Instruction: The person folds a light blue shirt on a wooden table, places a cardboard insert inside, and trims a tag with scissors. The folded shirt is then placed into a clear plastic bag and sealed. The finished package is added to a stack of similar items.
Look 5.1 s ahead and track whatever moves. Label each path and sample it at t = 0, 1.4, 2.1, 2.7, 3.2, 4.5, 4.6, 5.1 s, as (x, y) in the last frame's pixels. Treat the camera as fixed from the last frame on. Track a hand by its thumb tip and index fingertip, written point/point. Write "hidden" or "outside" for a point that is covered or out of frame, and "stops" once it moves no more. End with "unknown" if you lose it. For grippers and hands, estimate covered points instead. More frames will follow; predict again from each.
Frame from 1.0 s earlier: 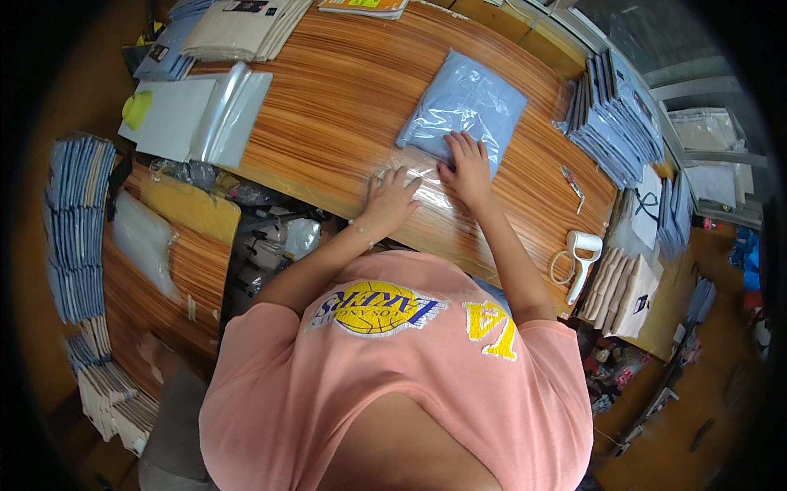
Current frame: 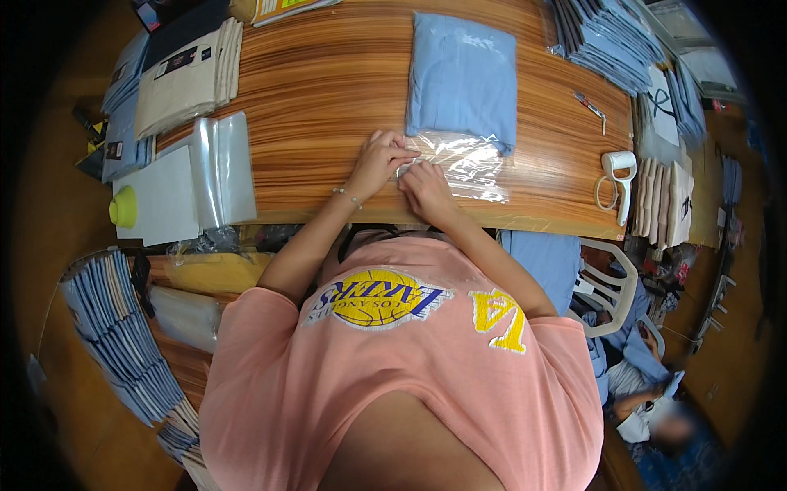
left hand: (407, 160)/(416, 154) (406, 153)/(403, 143) (399, 87)/(395, 93) (401, 87)/(394, 91) (399, 93)/(401, 74) (404, 26)/(391, 16) (426, 34)/(415, 21) (455, 49)/(451, 34)
right hand: (406, 189)/(406, 182) (499, 166)/(502, 157) (508, 100)/(504, 111) (503, 94)/(502, 103) (500, 97)/(502, 93) (495, 38)/(502, 27) (484, 41)/(490, 28) (458, 48)/(463, 36)

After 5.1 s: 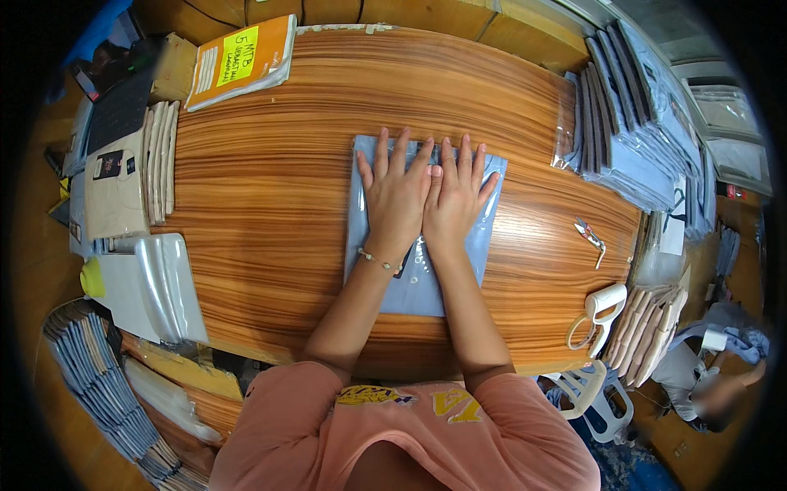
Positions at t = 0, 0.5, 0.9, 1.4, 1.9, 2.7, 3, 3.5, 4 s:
bunch of bagged blue shirts: (643, 98) (643, 98) (643, 98) (643, 98) (643, 98) (643, 98) (648, 98) (650, 95) (643, 67)
left hand: (431, 169)/(429, 142) (430, 166)/(428, 140) (397, 154)/(399, 120) (414, 169)/(414, 141) (336, 154)/(325, 126) (282, 236)/(266, 216) (282, 236)/(266, 216) (278, 238)/(263, 218) (269, 238)/(257, 219)
right hand: (435, 167)/(446, 143) (431, 164)/(436, 141) (472, 155)/(491, 126) (420, 176)/(430, 147) (513, 171)/(548, 148) (629, 181)/(627, 174) (660, 161)/(631, 165) (668, 164)/(655, 156) (697, 115)/(678, 100)

